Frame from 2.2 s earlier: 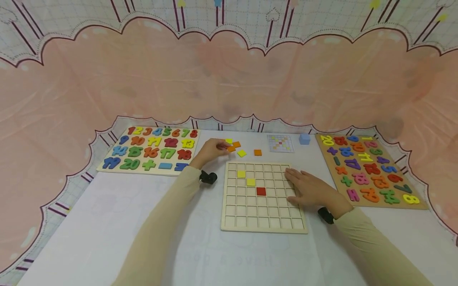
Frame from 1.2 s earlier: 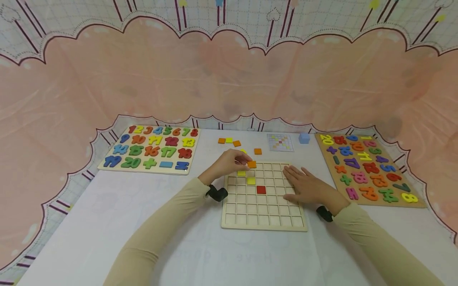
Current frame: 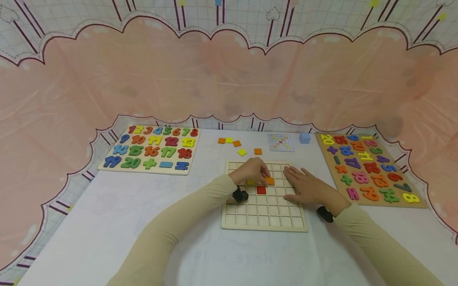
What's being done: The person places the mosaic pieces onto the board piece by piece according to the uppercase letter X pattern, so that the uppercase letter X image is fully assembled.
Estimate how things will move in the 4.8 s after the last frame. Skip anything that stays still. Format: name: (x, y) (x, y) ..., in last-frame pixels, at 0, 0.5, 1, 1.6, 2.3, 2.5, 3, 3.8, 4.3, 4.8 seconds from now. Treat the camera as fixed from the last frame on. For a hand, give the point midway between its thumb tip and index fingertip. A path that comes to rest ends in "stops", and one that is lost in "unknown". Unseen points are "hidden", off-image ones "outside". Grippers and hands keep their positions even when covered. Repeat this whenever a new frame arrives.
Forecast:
orange square tile: (258, 151) (258, 151) (258, 151) (258, 151) (258, 151) (259, 151) (258, 151) (258, 152) (259, 149) (270, 161)
left hand: (264, 182) (263, 181) (262, 180) (257, 169) (254, 151) (253, 151) (253, 152) (251, 153) (254, 150) (263, 162)

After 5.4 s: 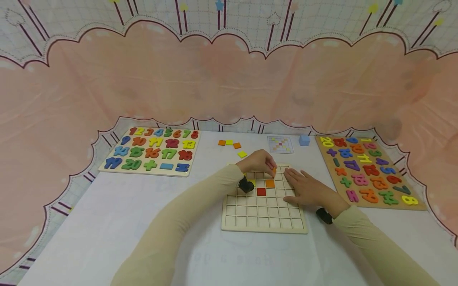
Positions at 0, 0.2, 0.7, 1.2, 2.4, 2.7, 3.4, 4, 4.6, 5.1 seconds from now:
left hand: (270, 173) (272, 173) (268, 175) (268, 174) (262, 167) (249, 154) (218, 138) (217, 143) stops

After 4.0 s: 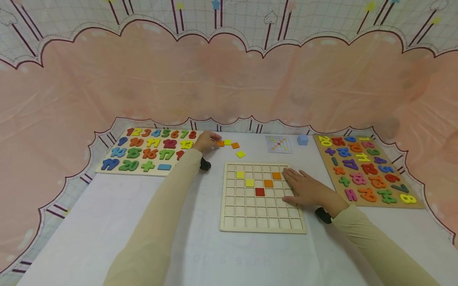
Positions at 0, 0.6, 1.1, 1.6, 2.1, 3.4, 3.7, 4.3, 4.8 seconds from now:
orange square tile: (220, 144) (220, 145) (221, 144) (225, 147) (232, 161) (248, 198) stops
left hand: (216, 143) (215, 146) (216, 145) (220, 148) (226, 162) (242, 201) stops

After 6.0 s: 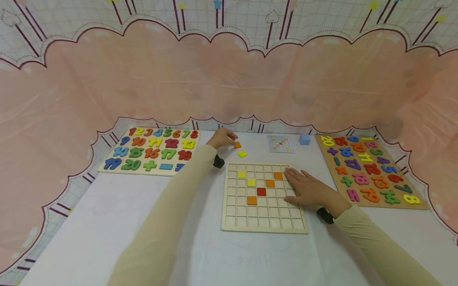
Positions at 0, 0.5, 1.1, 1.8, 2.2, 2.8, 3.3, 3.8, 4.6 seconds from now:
orange square tile: (237, 145) (238, 144) (234, 149) (235, 149) (234, 151) (234, 150) (233, 152) (234, 162) (239, 193)
left hand: (232, 142) (234, 144) (229, 148) (229, 150) (229, 151) (229, 151) (229, 153) (229, 163) (234, 193)

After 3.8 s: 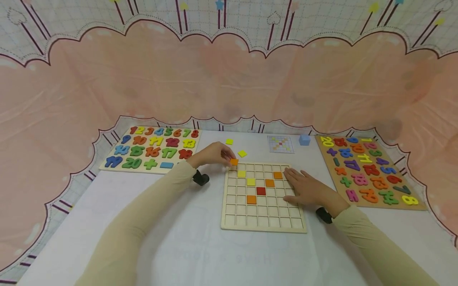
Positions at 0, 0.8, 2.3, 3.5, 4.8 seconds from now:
orange square tile: (234, 162) (239, 192) (241, 211) stops
left hand: (229, 163) (234, 193) (235, 210) (232, 184) (236, 151)

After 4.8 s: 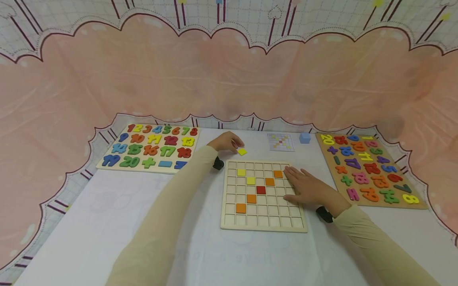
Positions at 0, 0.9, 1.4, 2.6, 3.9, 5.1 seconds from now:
yellow square tile: (242, 152) (235, 150) (234, 150) (240, 158) (270, 194) (271, 200)
left hand: (235, 150) (230, 151) (230, 150) (236, 160) (266, 196) (265, 199)

